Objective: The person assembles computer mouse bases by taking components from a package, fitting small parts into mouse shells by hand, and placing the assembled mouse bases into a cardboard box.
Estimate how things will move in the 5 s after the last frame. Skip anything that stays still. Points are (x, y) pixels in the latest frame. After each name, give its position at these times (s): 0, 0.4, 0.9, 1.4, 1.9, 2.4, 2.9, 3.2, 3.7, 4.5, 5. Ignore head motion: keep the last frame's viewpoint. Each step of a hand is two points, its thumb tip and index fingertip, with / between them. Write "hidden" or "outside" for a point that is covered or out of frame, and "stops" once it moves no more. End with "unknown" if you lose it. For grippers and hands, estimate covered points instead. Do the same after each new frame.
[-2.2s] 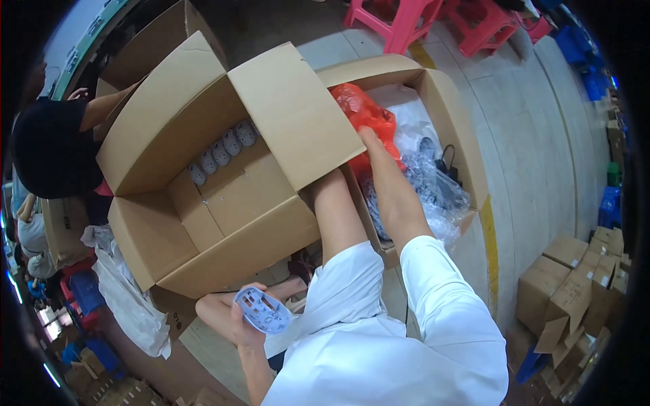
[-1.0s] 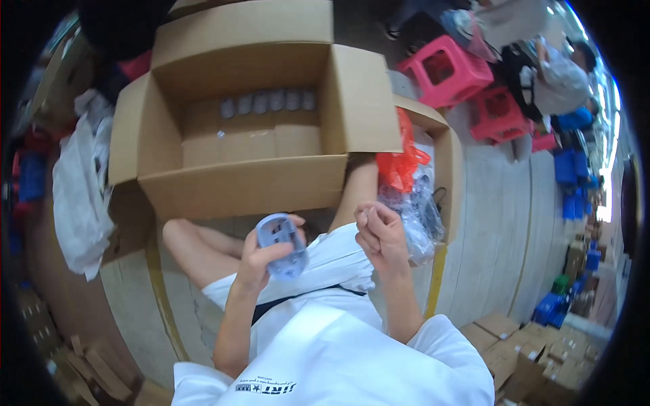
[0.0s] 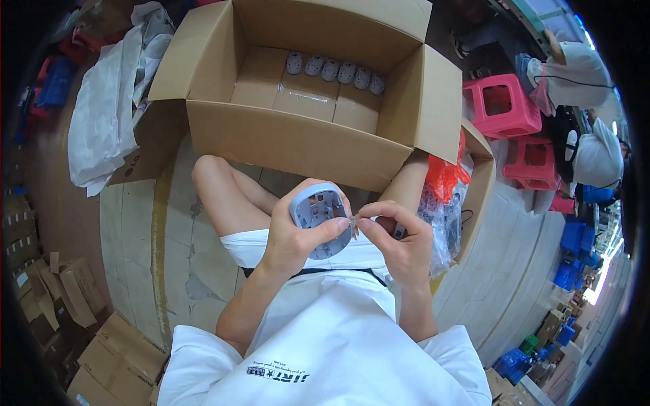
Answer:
lavender mouse base shell: (322, 219) (323, 218) (339, 205) (347, 207) (350, 206) (346, 208) (351, 215) (351, 215) (338, 199) (338, 206) (348, 207)
small clear plastic lens: (354, 220) (359, 220) (363, 211) (352, 209) (344, 208) (343, 210) (347, 216) (347, 215) hidden hidden hidden
slim gray plastic lever: (399, 231) (398, 234) (401, 233) hidden hidden hidden hidden hidden (388, 209) (372, 207) (351, 202)
left hand: (342, 226)/(339, 197) (343, 219)/(342, 195) (322, 189)/(343, 179) (336, 249)/(352, 187) (342, 218)/(343, 187) (338, 213)/(337, 188) (341, 222)/(340, 193) (343, 223)/(343, 191) (330, 203)/(329, 177) (330, 217)/(332, 186) (341, 232)/(344, 187)
right hand: (360, 224)/(362, 218) (367, 224)/(365, 223) (370, 219)/(370, 221) (353, 217)/(356, 217) (352, 218)/(353, 215) (352, 212)/(356, 203) (360, 216)/(363, 209) (359, 217)/(363, 208) (385, 195)/(379, 184) (378, 217)/(374, 206) (366, 216)/(362, 208)

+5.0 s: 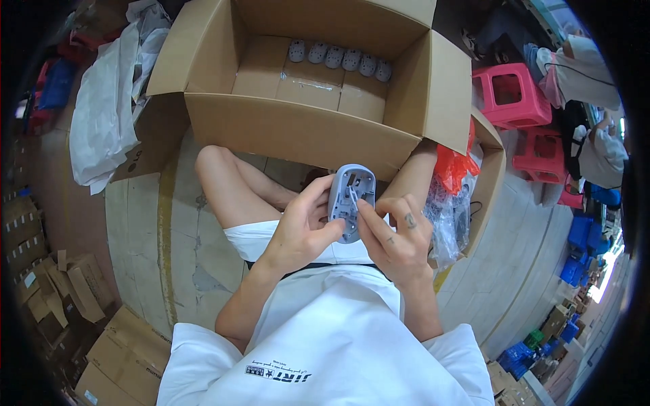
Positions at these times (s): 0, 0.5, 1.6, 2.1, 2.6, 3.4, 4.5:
lavender mouse base shell: (351, 202) (356, 198) (350, 195) (339, 193) (360, 201) (330, 197) (343, 200)
gray plastic button frame: hidden hidden hidden hidden (436, 223) (361, 207) (360, 203)
left hand: (344, 229)/(348, 181) (347, 228)/(352, 178) (347, 206)/(351, 174) (338, 201)/(337, 173) (357, 214)/(359, 185) (326, 221)/(325, 178) (342, 227)/(339, 179)
right hand: (371, 211)/(366, 203) (370, 215)/(366, 206) (403, 196)/(407, 187) (426, 218)/(426, 216) (439, 215)/(438, 216) (364, 223)/(366, 205) (366, 218)/(373, 222)

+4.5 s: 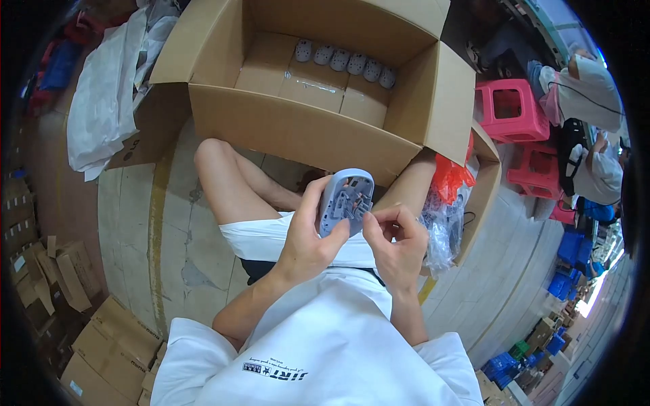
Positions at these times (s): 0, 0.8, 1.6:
left hand: (342, 230)/(343, 183) (355, 220)/(345, 186) (353, 221)/(346, 195)
right hand: (367, 222)/(374, 227) (366, 223)/(374, 225) (363, 224)/(368, 215)

